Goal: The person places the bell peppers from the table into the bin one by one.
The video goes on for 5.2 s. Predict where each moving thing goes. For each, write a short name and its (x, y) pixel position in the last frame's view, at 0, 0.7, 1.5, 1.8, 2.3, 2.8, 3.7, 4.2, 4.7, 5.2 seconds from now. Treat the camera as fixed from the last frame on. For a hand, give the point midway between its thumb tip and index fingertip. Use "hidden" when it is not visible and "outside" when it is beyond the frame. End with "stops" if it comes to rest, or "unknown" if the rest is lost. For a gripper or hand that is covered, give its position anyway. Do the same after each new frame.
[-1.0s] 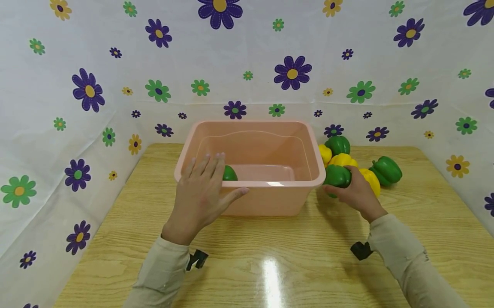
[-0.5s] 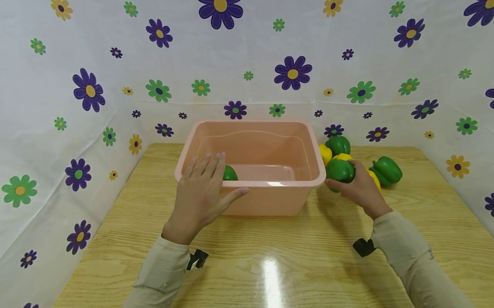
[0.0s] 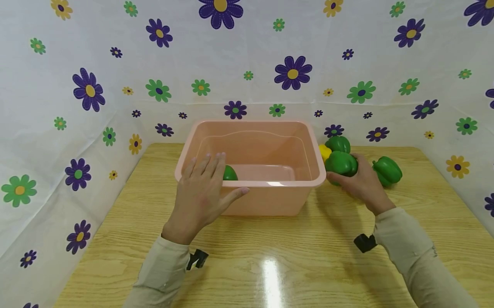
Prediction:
green bell pepper: (341, 165) (344, 156) (343, 144) (341, 137) (336, 132) (328, 128) (313, 131) (310, 132) (305, 134) (301, 134)
right hand: (324, 163) (326, 153) (326, 142) (325, 136) (320, 131) (313, 127) (299, 130) (295, 132) (291, 133) (288, 134)

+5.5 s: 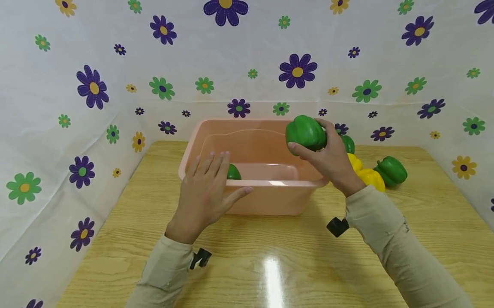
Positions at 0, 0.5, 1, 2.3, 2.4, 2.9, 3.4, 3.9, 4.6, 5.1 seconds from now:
green bell pepper: (306, 134) (304, 135) (303, 136) (301, 137) (301, 137) (246, 170) stops
right hand: (292, 134) (290, 134) (289, 135) (286, 137) (286, 137) (286, 138) (287, 138) (302, 130) (329, 132) (342, 142)

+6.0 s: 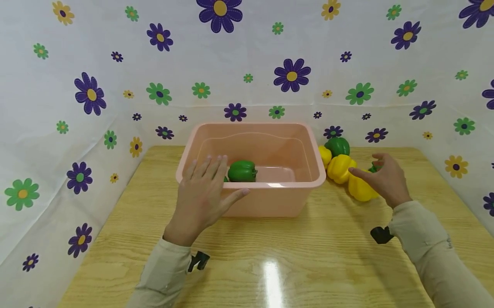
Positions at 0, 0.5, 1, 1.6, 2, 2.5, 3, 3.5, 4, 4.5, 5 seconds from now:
yellow bell pepper: (362, 187) (362, 187) (362, 187) (360, 184) (361, 184) (361, 183) (361, 184) (361, 184) (362, 183) (364, 181) (365, 174)
right hand: (347, 161) (348, 165) (347, 172) (346, 177) (347, 178) (347, 179) (347, 180) (347, 180) (349, 178) (349, 175) (349, 170)

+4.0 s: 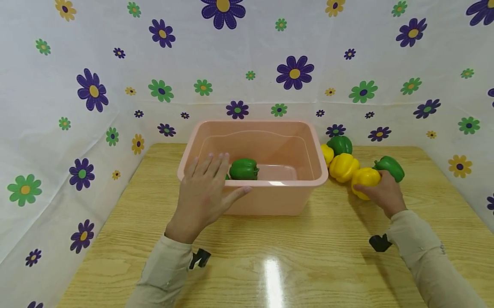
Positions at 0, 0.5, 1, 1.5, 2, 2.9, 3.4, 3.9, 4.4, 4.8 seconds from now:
yellow bell pepper: (366, 182) (368, 179) (370, 172) (366, 164) (362, 157) (353, 147) (350, 143) (346, 141) (343, 141) (340, 141)
right hand: (351, 177) (352, 174) (351, 169) (348, 160) (344, 152) (337, 142) (334, 139) (330, 137) (327, 138) (326, 137)

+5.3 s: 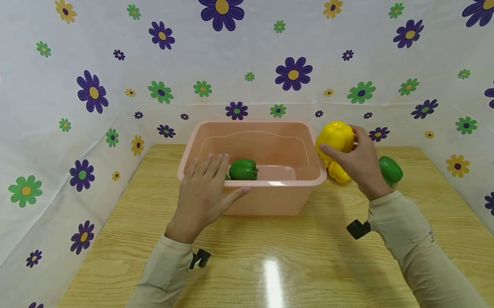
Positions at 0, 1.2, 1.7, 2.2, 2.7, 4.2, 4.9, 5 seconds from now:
yellow bell pepper: (335, 140) (328, 139) (325, 139) (322, 139) (321, 140) (256, 178) stops
right hand: (320, 136) (313, 135) (311, 135) (307, 136) (305, 136) (307, 134) (328, 132) (332, 133)

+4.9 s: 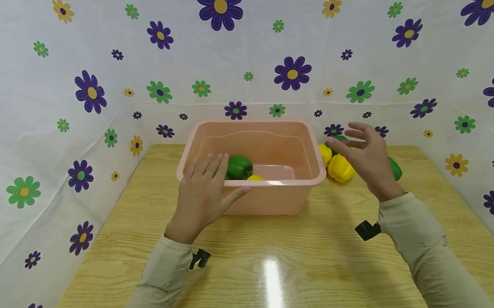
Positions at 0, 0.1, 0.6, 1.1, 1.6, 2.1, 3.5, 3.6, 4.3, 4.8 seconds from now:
right hand: (327, 132) (331, 133) (345, 142) (347, 152) (345, 160) (341, 164) (333, 160) stops

